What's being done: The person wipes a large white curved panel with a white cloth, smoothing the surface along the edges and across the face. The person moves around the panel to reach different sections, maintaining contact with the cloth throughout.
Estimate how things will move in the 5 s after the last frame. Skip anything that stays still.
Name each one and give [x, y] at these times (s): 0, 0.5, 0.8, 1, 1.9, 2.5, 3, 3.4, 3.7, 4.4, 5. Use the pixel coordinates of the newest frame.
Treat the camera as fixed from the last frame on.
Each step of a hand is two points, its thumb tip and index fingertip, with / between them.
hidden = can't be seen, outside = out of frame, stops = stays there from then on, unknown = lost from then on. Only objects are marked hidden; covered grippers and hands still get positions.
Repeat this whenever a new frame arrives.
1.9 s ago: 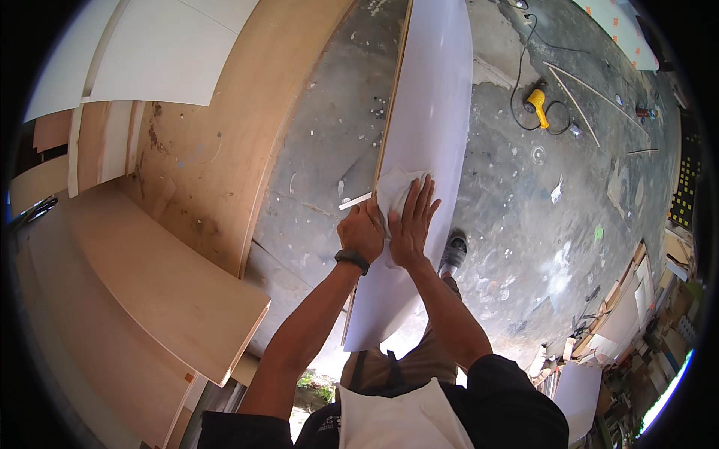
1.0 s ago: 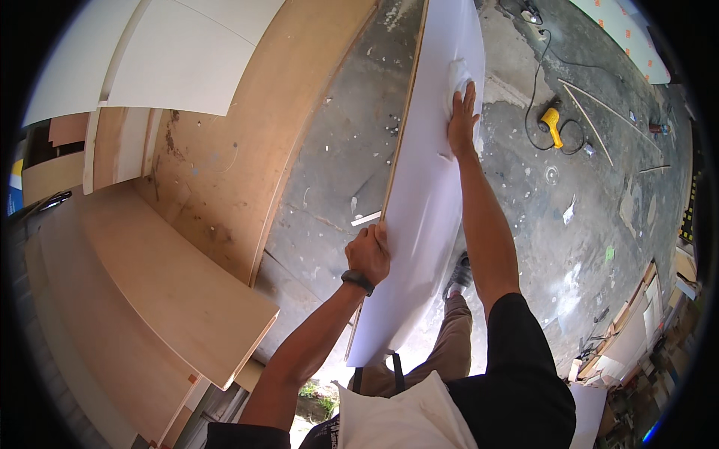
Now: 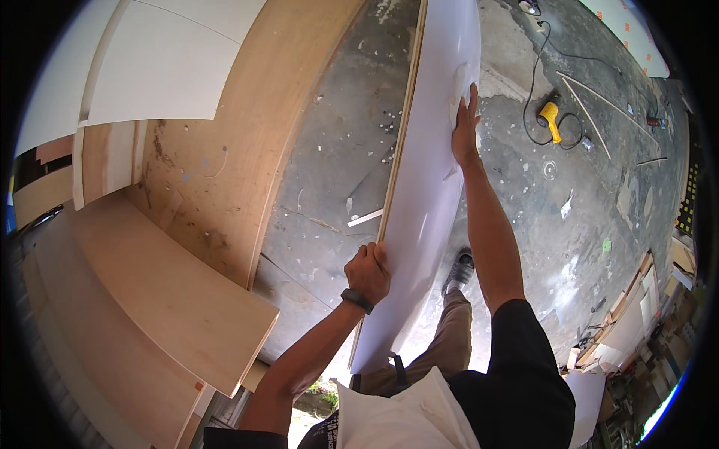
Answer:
white cloth: [460, 99] [400, 254] [411, 190] [436, 128] [408, 257] [449, 148] [397, 297] [429, 226] [454, 163] [422, 227] [460, 139]
large white laminated panel: [429, 163] [433, 184] [436, 156] [430, 167] [423, 209] [419, 218] [425, 217] [421, 199] [420, 202] [427, 193] [421, 198]
left hand: [382, 245]/[380, 253] [379, 232]/[378, 237] [382, 241]/[379, 247] [383, 243]/[381, 250] [382, 225]/[380, 231] [386, 229]/[383, 235] [385, 224]/[382, 230] [385, 237]/[382, 242] [386, 236]/[381, 244] [378, 232]/[377, 237] [382, 235]/[379, 243]
right hand: [460, 101]/[469, 83] [392, 286]/[414, 249] [413, 216]/[440, 175] [444, 142]/[461, 115] [392, 278]/[425, 252] [444, 168]/[465, 149] [384, 309]/[418, 289] [430, 233]/[453, 212] [462, 166]/[470, 147] [423, 241]/[445, 217] [470, 148]/[477, 131]

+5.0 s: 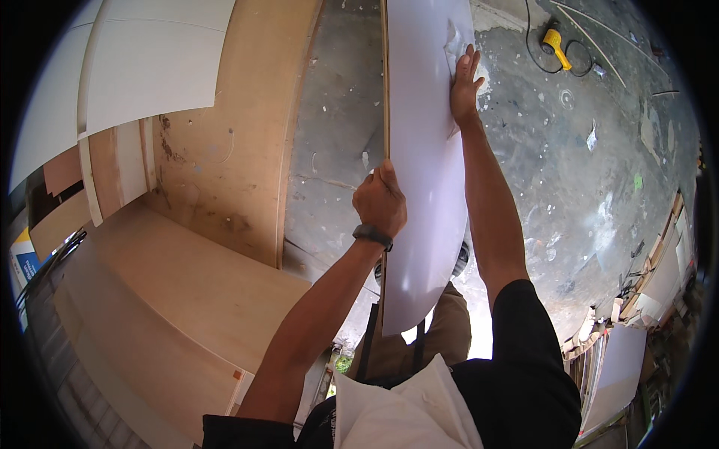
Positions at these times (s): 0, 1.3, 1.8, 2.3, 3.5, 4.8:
white cloth: [453, 54] [447, 73] [418, 248] [414, 257] [420, 266] [435, 223]
large white laminated panel: [425, 118] [426, 134] [429, 158] [434, 177] [436, 183] [425, 182]
left hand: [389, 163]/[389, 177] [391, 157]/[391, 172] [383, 152]/[387, 164] [389, 143]/[389, 163] [391, 248]/[385, 246] [392, 259]/[391, 263]
right hand: [464, 57]/[469, 46] [445, 95]/[460, 70] [404, 267]/[436, 246] [402, 277]/[434, 256] [408, 281]/[430, 271] [434, 230]/[455, 207]

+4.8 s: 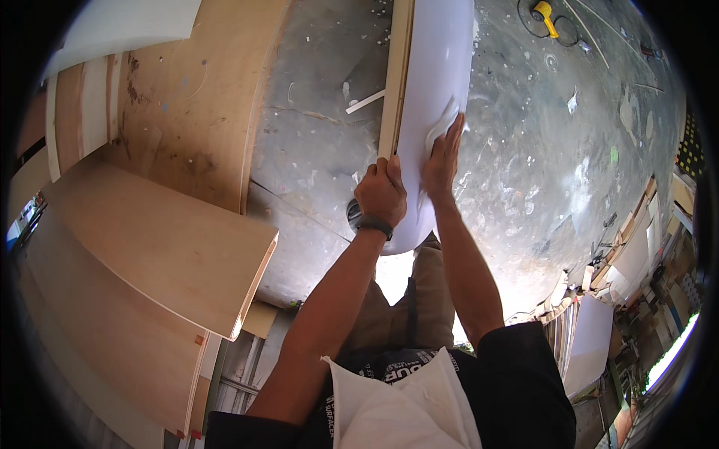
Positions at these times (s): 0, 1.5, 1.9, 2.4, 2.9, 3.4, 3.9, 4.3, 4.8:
white cloth: [440, 128] [431, 174] [447, 140] [414, 205] [430, 198] [414, 198] [437, 173] [459, 126] [421, 171]
large white laminated panel: [436, 79] [434, 90] [437, 98] [438, 101] [435, 101] [432, 87] [435, 86] [443, 81] [440, 80]
right hand: [440, 133]/[460, 115] [436, 169]/[450, 157] [445, 152]/[456, 135] [418, 211]/[440, 194] [437, 189]/[448, 173] [415, 202]/[438, 184] [418, 156]/[457, 133] [470, 122]/[499, 123] [403, 198]/[422, 170]

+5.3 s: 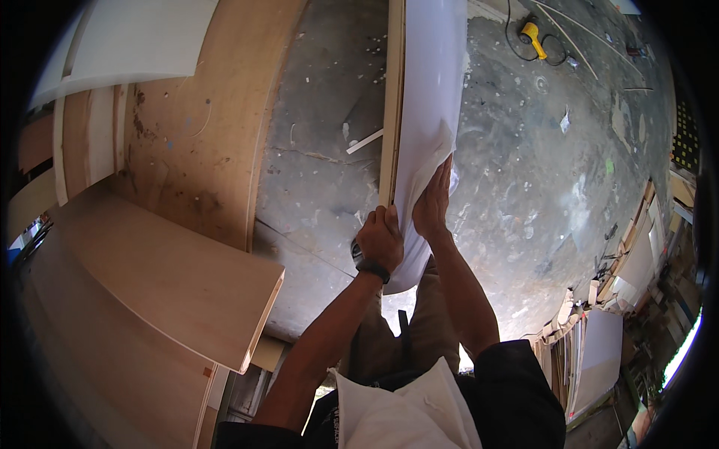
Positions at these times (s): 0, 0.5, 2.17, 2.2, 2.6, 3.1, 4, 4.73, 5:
white cloth: [434, 157] [420, 170] [439, 96] [439, 95] [425, 154] [436, 86] [428, 49] outside [387, 100]
large white laminated panel: [429, 101] [433, 92] [436, 24] [435, 22] [429, 26] [430, 15] [435, 5] outside [399, 12]
left hand: [392, 208]/[387, 215] [384, 198]/[380, 208] [391, 213]/[386, 211] [393, 212]/[388, 210] [404, 210]/[398, 209] [395, 217]/[391, 221] [382, 216]/[379, 220] [351, 204]/[354, 212] [346, 204]/[348, 208]
right hand: [419, 178]/[445, 149] [409, 181]/[438, 159] [429, 112]/[447, 97] [434, 105]/[449, 91] [405, 163]/[441, 136] [433, 88]/[456, 72] [402, 53]/[435, 37] [398, 3]/outside [365, 118]/[396, 92]

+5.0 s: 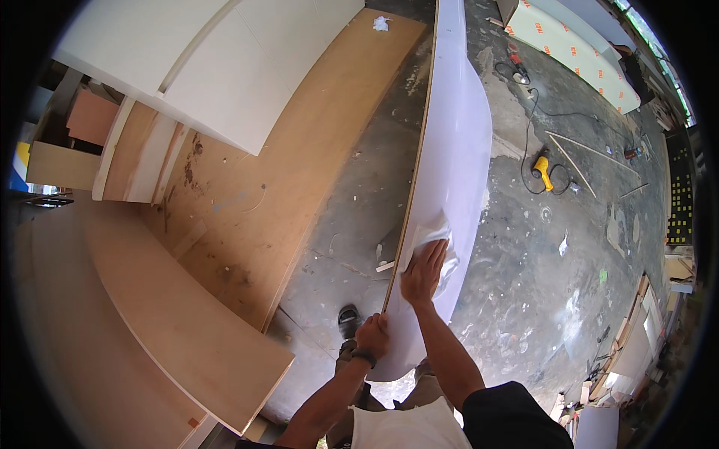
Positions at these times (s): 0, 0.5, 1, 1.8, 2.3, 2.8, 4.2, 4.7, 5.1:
white cloth: [433, 245] [444, 238] [428, 322] [439, 286] [430, 304] [445, 258] [428, 322] [442, 314] [452, 275]
large white laminated panel: [451, 168] [453, 181] [452, 224] [442, 203] [445, 204] [451, 197] [453, 209] [465, 210] [467, 195]
left hand: [384, 317]/[382, 320] [390, 319]/[387, 324] [390, 314]/[388, 320] [378, 318]/[376, 315] [397, 332]/[394, 316] [402, 329]/[400, 312] [394, 315]/[398, 304] [449, 253]/[435, 233] [439, 248]/[431, 232]
right hand: [415, 255]/[440, 239] [435, 239]/[457, 226] [408, 323]/[435, 314] [416, 281]/[446, 277] [407, 309]/[447, 298] [428, 257]/[464, 246] [410, 329]/[442, 320] [421, 323]/[454, 312] [432, 278]/[464, 268]

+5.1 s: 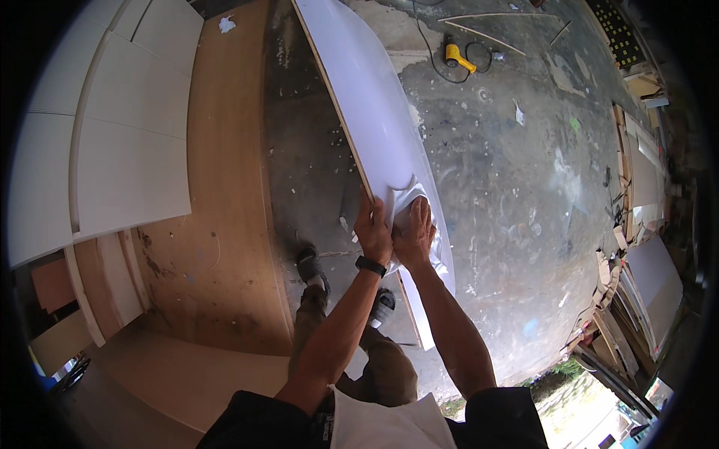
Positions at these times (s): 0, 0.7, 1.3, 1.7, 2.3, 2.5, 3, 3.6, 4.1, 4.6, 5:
white cloth: [411, 213] [391, 147] [356, 72] [343, 39] [335, 19] [335, 18] [333, 13] [329, 10] [337, 26] [362, 80] [386, 142]
large white laminated panel: [373, 129] [364, 82] [347, 37] [344, 34] [340, 29] [343, 27] [341, 28] [347, 36] [361, 62] [374, 65] [378, 91]
left hand: [375, 199]/[362, 187] [371, 134]/[362, 129] [334, 60]/[334, 65] [321, 29]/[321, 35] [309, 11]/[308, 17] [309, 7]/[310, 13] [308, 5]/[308, 13] [309, 4]/[308, 14] [319, 22]/[317, 34] [325, 61]/[326, 74] [343, 116]/[339, 132]
right hand: [392, 229]/[419, 199] [361, 157]/[398, 132] [333, 81]/[367, 60] [326, 46]/[355, 30] [315, 25]/[343, 11] [316, 20]/[344, 9] [309, 19]/[341, 4] [315, 9]/[340, 4] [321, 26]/[349, 20] [337, 73]/[370, 73] [359, 137]/[392, 132]

